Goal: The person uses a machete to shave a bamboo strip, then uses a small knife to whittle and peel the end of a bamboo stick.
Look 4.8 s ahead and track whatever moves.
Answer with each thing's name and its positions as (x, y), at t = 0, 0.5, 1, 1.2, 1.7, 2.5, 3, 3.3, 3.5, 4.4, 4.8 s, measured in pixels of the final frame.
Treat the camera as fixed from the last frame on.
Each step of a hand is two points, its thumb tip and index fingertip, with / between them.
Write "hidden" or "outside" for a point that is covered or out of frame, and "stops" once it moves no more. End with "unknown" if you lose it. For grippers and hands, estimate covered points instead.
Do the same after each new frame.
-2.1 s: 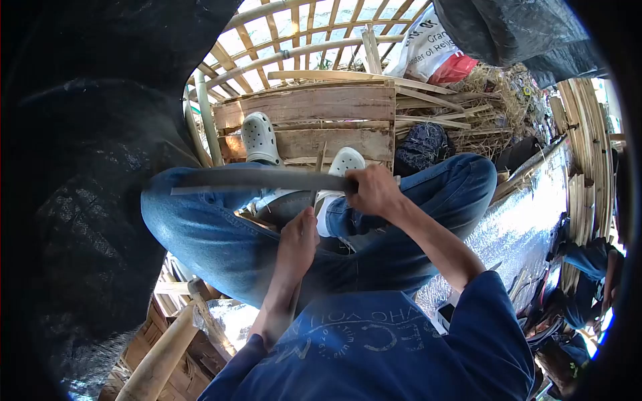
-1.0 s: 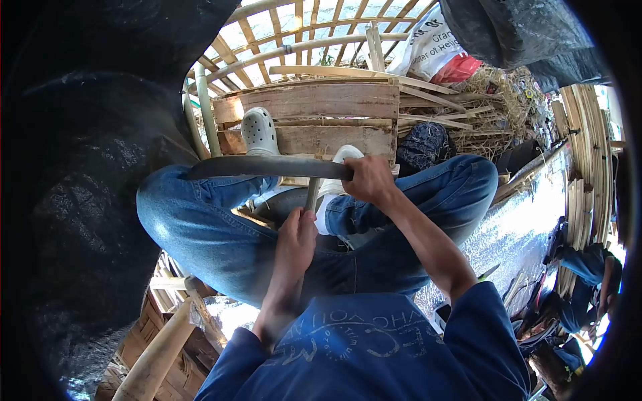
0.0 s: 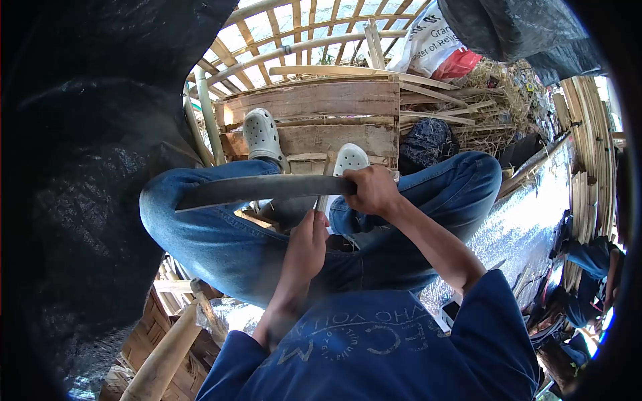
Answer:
machete: (279, 186) (288, 182) (287, 166) (283, 195) (356, 96) (442, 115) (452, 150) (432, 121) (432, 120) (438, 114) (502, 155)
long bamboo strip: (320, 207) (311, 205) (297, 202) (301, 208) (304, 191) (326, 159) (504, 74) (561, 187) (396, 271) (506, 169) (600, 145)
left hand: (322, 212)/(328, 227) (311, 212)/(317, 224) (299, 212)/(302, 221) (299, 212)/(305, 221) (304, 197)/(311, 207) (466, 25)/(449, 42) (486, 109)/(484, 103) (522, 223)/(521, 218) (545, 221)/(541, 217) (484, 186)/(453, 210) (591, 152)/(543, 155)
right hand: (348, 193)/(348, 182) (359, 186)/(359, 179) (356, 173)/(356, 169) (351, 188)/(347, 180) (374, 133)/(379, 135) (434, 122)/(435, 126) (448, 131)/(445, 128) (436, 133)/(433, 130) (431, 133)/(428, 130) (431, 119)/(426, 114) (501, 178)/(491, 163)

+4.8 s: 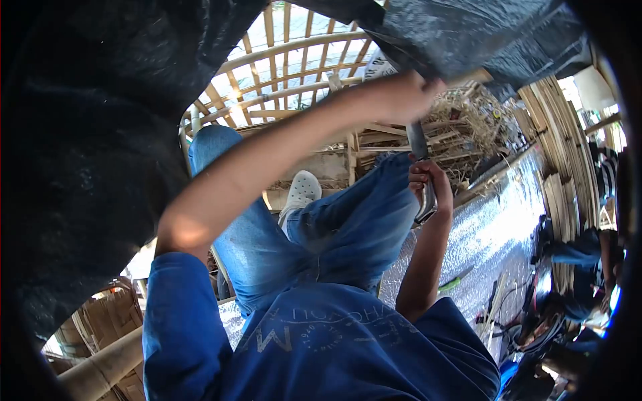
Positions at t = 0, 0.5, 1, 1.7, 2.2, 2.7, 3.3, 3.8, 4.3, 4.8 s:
machete: (418, 145) (444, 150) (375, 121) (367, 118) (363, 119) (361, 112) (361, 123) (362, 126) (362, 124) (359, 108)
long bamboo strip: (463, 79) (279, 114) (343, 109) (352, 109) (348, 105) stops
left hand: (452, 87)/(416, 113) (355, 62)/(336, 80) (336, 112)/(330, 124) (346, 114)/(345, 107) (344, 110)/(342, 109) (342, 111)/(342, 108) (351, 121)/(339, 108) stops
right hand: (420, 163)/(411, 155) (448, 176)/(441, 165) (371, 153)/(374, 146) (371, 151)/(378, 152) (367, 153)/(374, 152) (366, 145)/(373, 143) (367, 159)/(374, 159) (365, 163)/(373, 161) (365, 158)/(372, 156) (362, 143)/(370, 143)

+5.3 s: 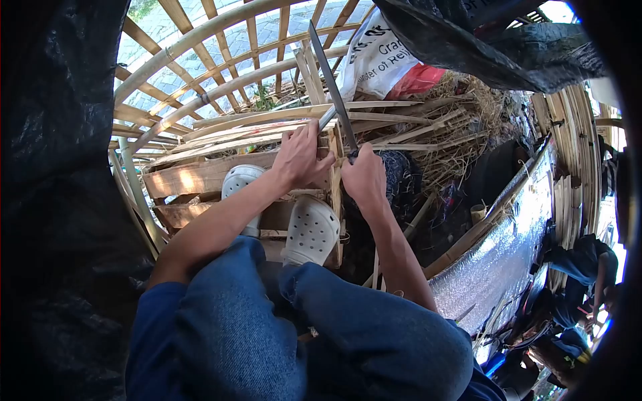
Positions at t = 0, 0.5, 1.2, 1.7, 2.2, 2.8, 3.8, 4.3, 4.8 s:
machete: (338, 102) (345, 129) (368, 151) (393, 132) (428, 144) (433, 157) (407, 144) (397, 165) (394, 165)
long bamboo strip: (324, 120) (321, 121) (332, 151) (232, 231) (264, 238) (260, 219) (211, 205) (280, 166) (281, 165)
left hand: (330, 152)/(314, 122) (329, 155)/(309, 119) (326, 168)/(324, 149) (334, 156)/(334, 136) (335, 208)/(338, 187) (240, 232)/(237, 238) (271, 168)/(258, 162) (359, 131)/(352, 141) (364, 120)/(351, 139)
right hand: (348, 159)/(361, 159) (357, 193)/(368, 186) (368, 219)/(375, 217) (383, 206)/(391, 207) (391, 164)/(392, 152) (411, 148)/(411, 152) (376, 133)/(380, 143) (382, 216)/(386, 214) (372, 230)/(378, 223)

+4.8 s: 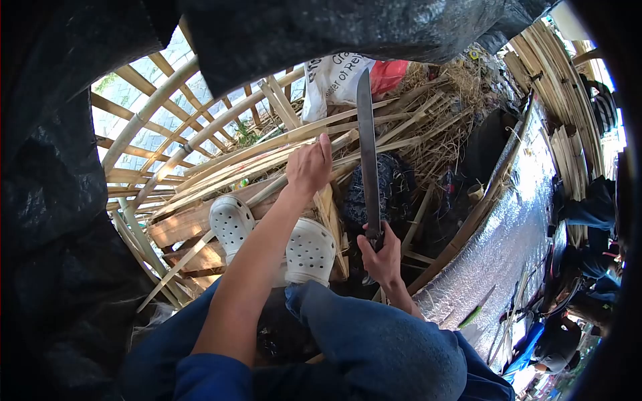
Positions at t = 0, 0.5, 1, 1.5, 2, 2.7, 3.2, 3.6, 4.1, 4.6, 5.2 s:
machete: (369, 170) (355, 172) (367, 171) (366, 177) (363, 182) (360, 194) (349, 176) (355, 188) (355, 193) (356, 191) (357, 199)
long bamboo strip: (261, 196) (260, 198) (255, 232) (256, 242) (261, 236) stops
left hand: (328, 136)/(322, 156) (326, 135)/(322, 159) (334, 159)/(325, 169) (336, 170)/(328, 179) (335, 165)/(329, 166) (333, 166)/(328, 171) (335, 167)/(331, 163) (334, 166)/(332, 162) (335, 166)/(331, 162) (333, 165)/(329, 158) (332, 165)/(326, 165)
right hand: (361, 239)/(367, 231) (353, 232)/(361, 237) (363, 227)/(370, 234) (366, 229)/(374, 237) (364, 248)/(371, 246) (357, 260)/(367, 262) (353, 246)/(365, 246) (353, 256)/(362, 258) (352, 257)/(361, 255) (353, 253)/(360, 252) (356, 261)/(362, 260)

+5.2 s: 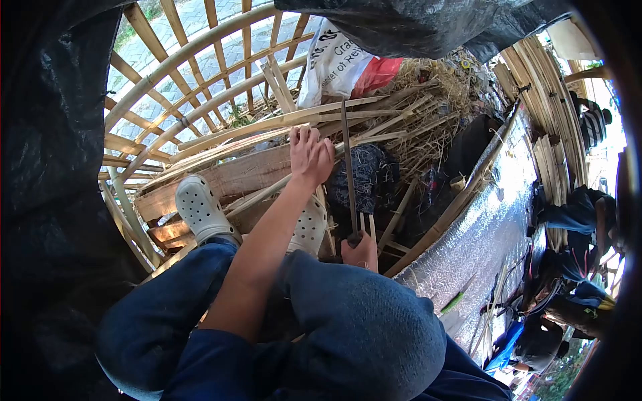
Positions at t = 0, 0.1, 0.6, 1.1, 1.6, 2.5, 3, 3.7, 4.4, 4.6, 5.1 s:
machete: (349, 175) (348, 159) (348, 171) (349, 177) (345, 149) (343, 132) (347, 152) (338, 123) (342, 132) (340, 127) (344, 136)
right hand: (346, 234)/(351, 235) (347, 221)/(353, 221) (347, 237)/(352, 237) (348, 239)/(354, 239) (341, 216)/(347, 217) (341, 197)/(347, 200) (350, 216)/(355, 222) (345, 168)/(352, 180) (347, 178)/(354, 191) (344, 171)/(349, 183) (351, 186)/(358, 199)

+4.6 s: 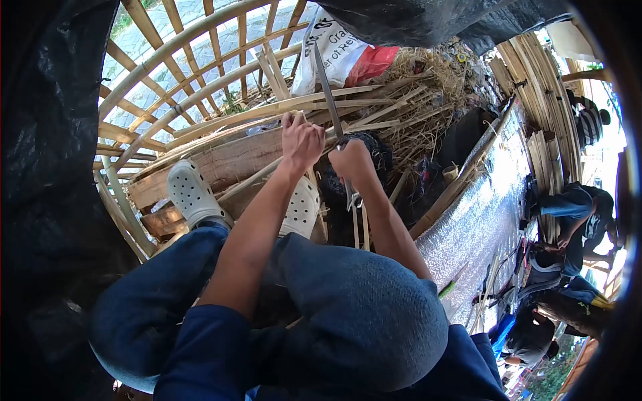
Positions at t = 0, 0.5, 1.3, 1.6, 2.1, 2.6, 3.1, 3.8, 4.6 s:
machete: (333, 112) (337, 121) (335, 119) (334, 120) (333, 117) (341, 161) (333, 115) (358, 159) (347, 148)
right hand: (336, 156)/(341, 167) (343, 171)/(350, 184) (341, 165)/(348, 178) (336, 170)/(342, 174) (341, 167)/(349, 176) (341, 226)/(346, 229) (338, 158)/(342, 167) (355, 227)/(361, 211) (346, 217)/(353, 204)

